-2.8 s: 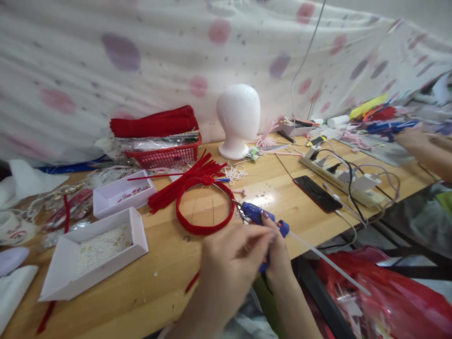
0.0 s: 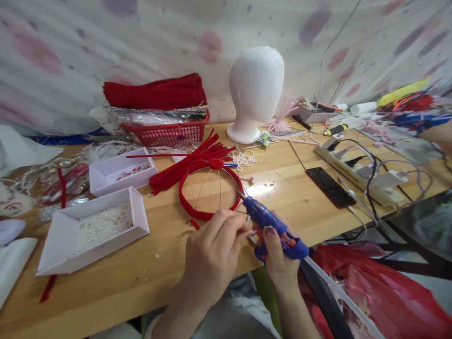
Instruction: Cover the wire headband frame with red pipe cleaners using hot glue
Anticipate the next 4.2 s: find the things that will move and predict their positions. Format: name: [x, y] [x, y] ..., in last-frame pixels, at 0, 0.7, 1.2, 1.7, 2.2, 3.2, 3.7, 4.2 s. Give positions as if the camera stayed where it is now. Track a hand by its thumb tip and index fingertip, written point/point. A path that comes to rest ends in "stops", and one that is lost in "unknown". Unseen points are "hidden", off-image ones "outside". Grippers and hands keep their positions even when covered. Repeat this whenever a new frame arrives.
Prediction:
blue hot glue gun: [273, 229] [278, 236] [277, 233] [282, 244] [278, 255] [277, 258] [267, 235] [259, 219]
red pipe cleaner: [195, 225] [196, 223] [195, 226] [220, 248] hidden hidden [214, 242] hidden
left hand: [246, 224]/[248, 232] [244, 222]/[249, 226] [244, 224]/[249, 227] [251, 228]/[253, 217] [248, 234]/[247, 240] [241, 235]/[240, 241] [280, 208]/[276, 217] [298, 273]/[321, 270]
right hand: [263, 226]/[261, 238] [281, 232]/[265, 235] [281, 226]/[264, 232] [266, 249]/[262, 247] [257, 269]/[259, 249] [256, 273]/[259, 248] unknown

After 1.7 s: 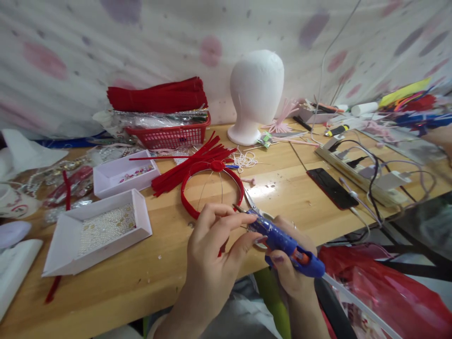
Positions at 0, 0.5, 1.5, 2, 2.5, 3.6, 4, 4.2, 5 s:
blue hot glue gun: [284, 245] [280, 256] [278, 259] [268, 236] [261, 220] [248, 257] [247, 260] [248, 260] [281, 199]
red pipe cleaner: [222, 249] hidden hidden [216, 243] hidden [237, 286] [244, 292] [242, 288] [234, 280]
left hand: [253, 229]/[254, 218] [250, 235]/[248, 241] [243, 236]/[242, 242] [281, 209]/[276, 218] [300, 274]/[322, 270] [218, 245]/[224, 240] [216, 251]/[224, 251] [219, 244]/[223, 232] [182, 239]/[188, 281]
right hand: [267, 251]/[263, 248] [259, 270]/[260, 250] [258, 274]/[261, 249] unknown

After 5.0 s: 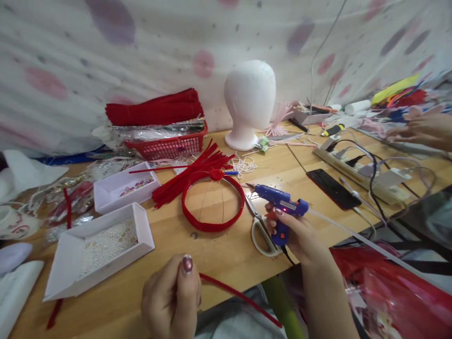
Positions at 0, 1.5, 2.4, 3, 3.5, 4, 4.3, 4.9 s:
blue hot glue gun: [282, 205] [262, 236] [264, 236] [265, 239] [306, 218] [320, 227] [333, 238] [312, 236]
white-handled scissors: [260, 228] [260, 228] [260, 228] [260, 228] [262, 225] [263, 236] [244, 272] [166, 241]
red pipe cleaner: [239, 296] [217, 297] [214, 302] [210, 300] [207, 323] outside outside outside
left hand: [184, 254]/[192, 298] [188, 238]/[193, 224] [192, 241]/[199, 224] [203, 248]/[209, 241] [261, 260]/[263, 252] [261, 267]/[258, 264] [243, 305]/[234, 295] [164, 266]/[164, 268]
right hand: [273, 211]/[268, 212] [248, 237]/[260, 246] [250, 238]/[255, 239] [251, 240]/[258, 243] [293, 214]/[292, 221] [296, 223]/[301, 229] [304, 235]/[308, 230] [299, 235]/[296, 227]

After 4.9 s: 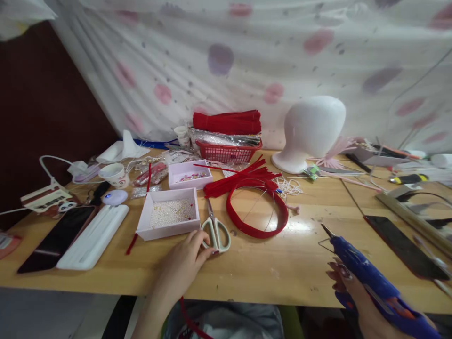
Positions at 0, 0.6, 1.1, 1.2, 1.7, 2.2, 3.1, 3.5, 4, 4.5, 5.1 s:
blue hot glue gun: [371, 282] [354, 270] [343, 261] [334, 266] [308, 263] [306, 261] [307, 264] [307, 264] [307, 262] [308, 264] [310, 265]
red pipe cleaner: [192, 323] [185, 319] [209, 314] [214, 313] [240, 308] [238, 307] [236, 307] [236, 308] stops
left hand: [208, 247]/[208, 249] [209, 249]/[209, 253] [199, 255]/[204, 252] [204, 257]/[205, 246] [227, 252]/[230, 254] stops

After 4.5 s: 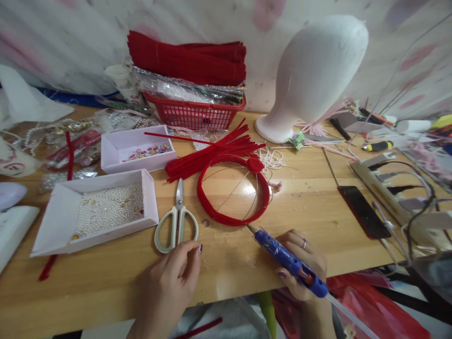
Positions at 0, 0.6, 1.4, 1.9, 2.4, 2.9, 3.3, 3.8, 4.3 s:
blue hot glue gun: [290, 261] [291, 261] [282, 256] [280, 254] [282, 255] [281, 256] [286, 254] [292, 257] [293, 259]
right hand: [280, 267]/[276, 261] [279, 262]/[280, 264] [271, 256]/[272, 257] [271, 252]/[277, 261] [272, 252]/[279, 261] [271, 254]/[276, 259] [274, 251]/[279, 258] stops

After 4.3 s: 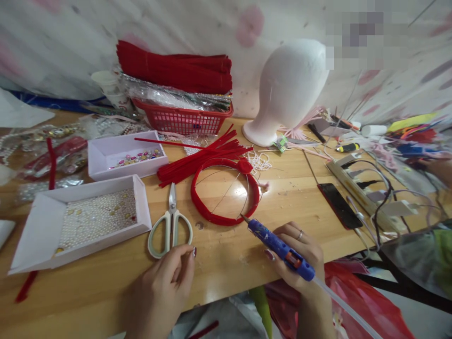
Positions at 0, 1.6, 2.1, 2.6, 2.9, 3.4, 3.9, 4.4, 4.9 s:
blue hot glue gun: [280, 249] [330, 215] [330, 204] [325, 203] stops
red pipe cleaner: [205, 330] hidden hidden [197, 280] [220, 296] [237, 261] [248, 254] [255, 231] [254, 225]
right hand: [266, 245]/[271, 252] [316, 207]/[311, 218] [321, 198]/[322, 207] [237, 298]/[236, 260] [222, 290]/[212, 289] [251, 269]/[248, 286] [257, 254]/[250, 261] [257, 230]/[253, 236] [256, 224]/[252, 230]

